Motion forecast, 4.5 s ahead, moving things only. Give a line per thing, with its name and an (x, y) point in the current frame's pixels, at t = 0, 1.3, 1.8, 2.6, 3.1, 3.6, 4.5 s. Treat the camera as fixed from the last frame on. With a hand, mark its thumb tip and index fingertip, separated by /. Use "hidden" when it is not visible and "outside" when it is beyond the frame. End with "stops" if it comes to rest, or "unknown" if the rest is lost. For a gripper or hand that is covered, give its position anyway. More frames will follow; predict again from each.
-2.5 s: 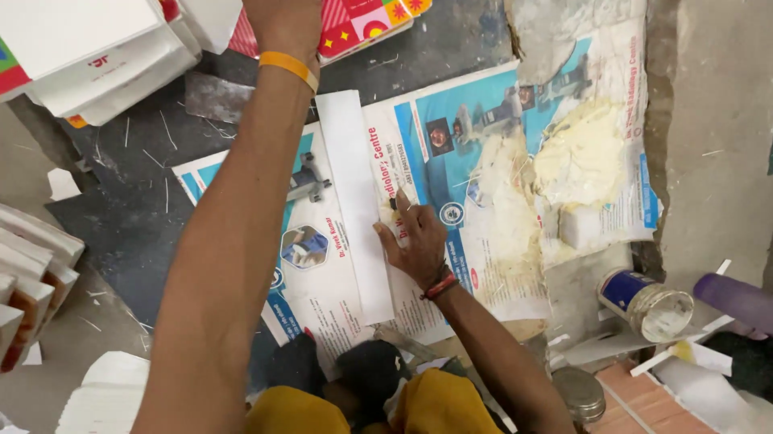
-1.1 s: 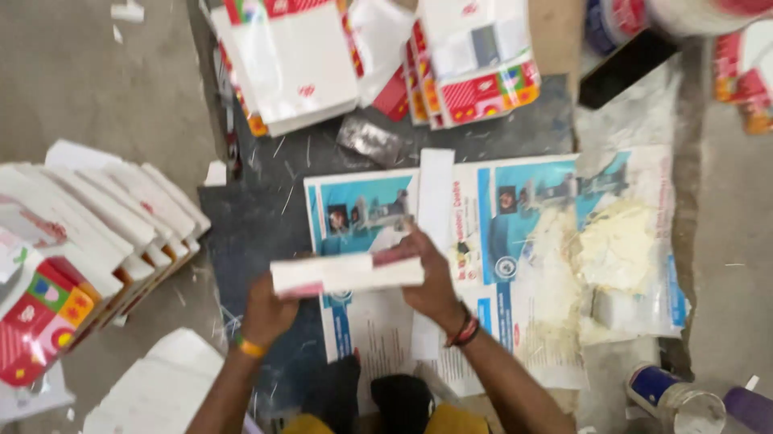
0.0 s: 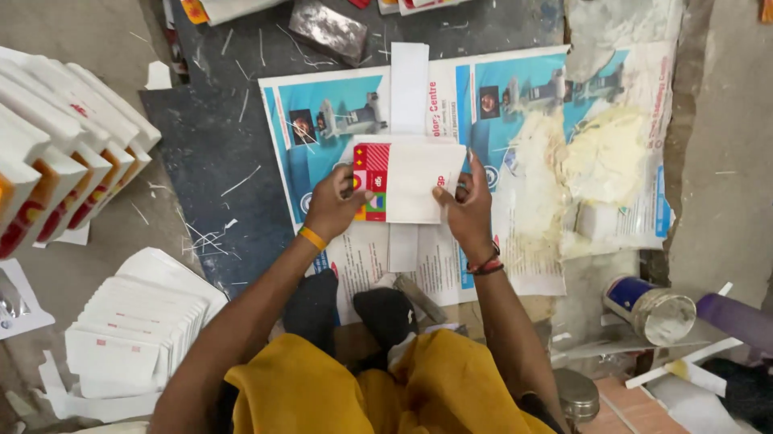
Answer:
white paper strip: (408, 121) (411, 87) (407, 128) (409, 164) (410, 159) (412, 174) (404, 162)
left hand: (371, 195)/(362, 170) (393, 224)/(403, 176) (397, 225)/(400, 175) (402, 217)/(404, 177) (406, 214)/(403, 179) (398, 199)/(402, 181) (395, 206)/(394, 151)
right hand: (437, 191)/(471, 151) (406, 121)/(409, 61) (413, 160)/(442, 107) (514, 187)/(539, 161) (417, 267)/(406, 237) (418, 269)/(402, 244) (399, 185)/(414, 172)

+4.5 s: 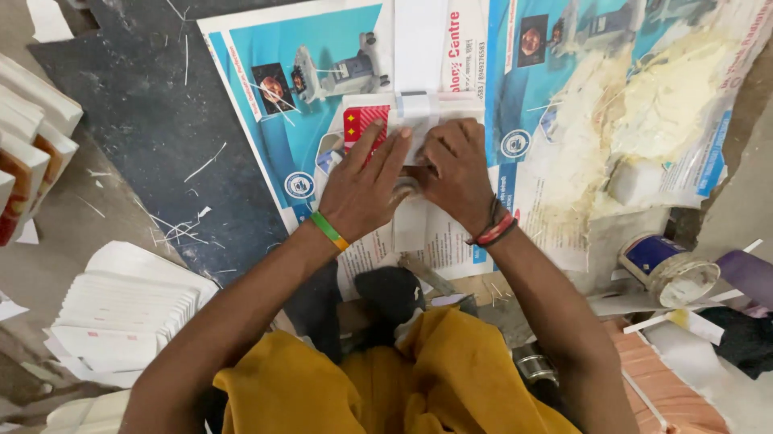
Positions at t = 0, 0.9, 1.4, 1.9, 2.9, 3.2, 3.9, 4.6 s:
stack of white and red printed cards: (411, 147) (409, 181) outside outside outside stops
stack of white and red printed cards: hidden outside outside outside outside outside outside (321, 180)
white paper strip: (414, 139) (404, 169) outside outside outside stops
left hand: (404, 193)/(402, 129) (389, 189)/(393, 191) outside unknown
right hand: (410, 170)/(429, 157) (388, 266)/(395, 235) (453, 170)/(490, 132) (456, 155)/(494, 120) (432, 160)/(470, 123) (335, 123)/(344, 68) outside (367, 204)/(391, 132)

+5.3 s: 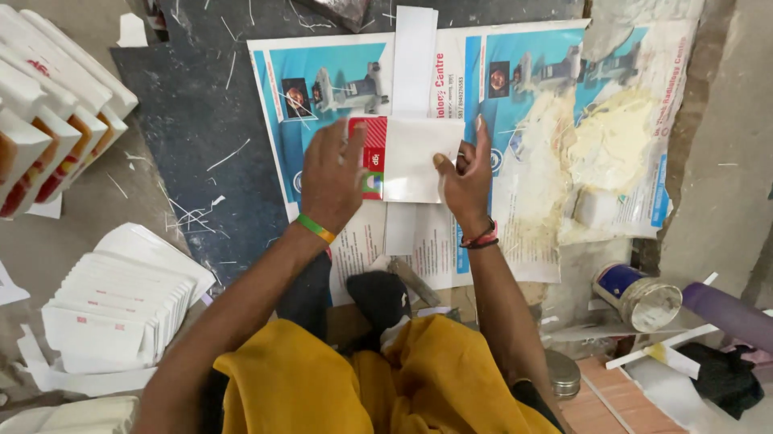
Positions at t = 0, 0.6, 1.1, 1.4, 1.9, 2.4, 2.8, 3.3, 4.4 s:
stack of white and red printed cards: (405, 159) (393, 162) (391, 163) (401, 156) (388, 156) (385, 156) (393, 151) (377, 203) (391, 143)
white paper strip: (413, 108) (413, 108) (401, 89) (407, 149) (397, 141) (392, 147) (397, 168) (378, 203) (398, 138)
left hand: (371, 173)/(358, 144) (382, 212)/(386, 155) (382, 207)/(388, 152) (390, 208)/(391, 154) (388, 198)/(392, 158) (386, 199)/(383, 163) (371, 175)/(384, 154) (378, 178)/(378, 123) (377, 153)/(380, 138)
right hand: (435, 160)/(478, 120) (405, 137)/(424, 52) (399, 112)/(427, 44) (416, 182)/(413, 153) (504, 171)/(529, 149) (401, 254)/(393, 224) (411, 201)/(392, 192) (405, 171)/(399, 160) (356, 241)/(363, 221)

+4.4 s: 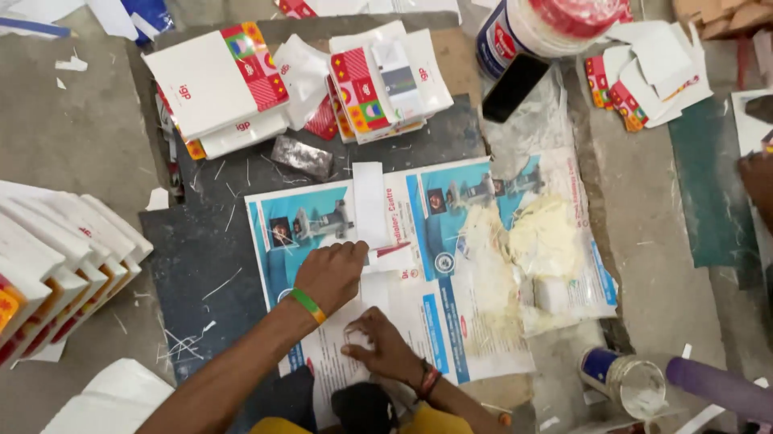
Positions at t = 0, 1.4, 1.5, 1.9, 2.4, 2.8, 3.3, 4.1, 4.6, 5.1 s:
stack of white and red printed cards: (368, 265) (388, 87) (388, 87) (388, 87) (388, 87) (388, 87) (388, 87) hidden hidden hidden
stack of white and red printed cards: (217, 82) (217, 82) (217, 82) (195, 74) (211, 82) (249, 235) (284, 298) (367, 264) (366, 272) (361, 264)
white paper strip: (372, 259) (385, 75) (385, 75) (385, 75) (385, 75) (385, 75) hidden hidden hidden hidden
white paper strip: (371, 205) (371, 205) (371, 205) (371, 205) (371, 205) (371, 205) (371, 205) (371, 205) (371, 205) (342, 202)
left hand: (356, 270)/(357, 258) (360, 109)/(321, 77) (316, 111)/(274, 79) (196, 115)/(170, 102) (204, 103)/(165, 89) (247, 262)/(235, 232) (274, 325)/(237, 286) (352, 296)/(342, 256) (366, 320)/(370, 277) (365, 318)/(370, 278)
right hand: (346, 352)/(351, 333) (446, 143)/(479, 122) (444, 176)/(479, 153) (389, 257)/(408, 226) (371, 285)/(380, 256) (366, 295)/(344, 253) (330, 301)/(335, 264) (395, 283)/(421, 250) (381, 322)/(373, 258) (374, 239)/(371, 202)

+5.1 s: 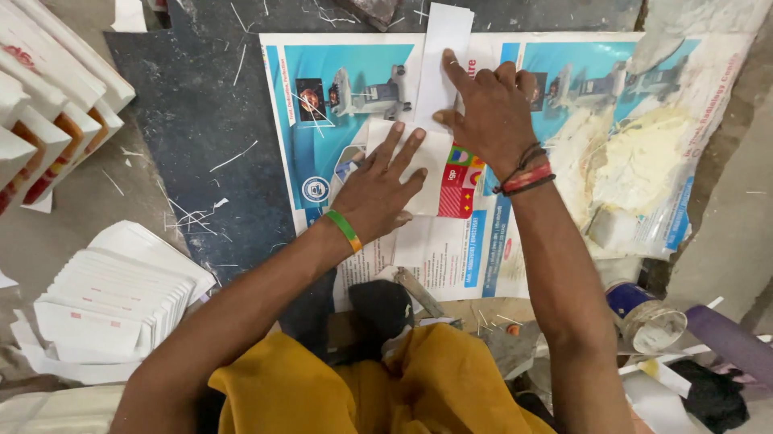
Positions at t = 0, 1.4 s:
white paper strip: (438, 96) (429, 151)
right hand: (440, 121)/(451, 60) (467, 242)/(463, 220)

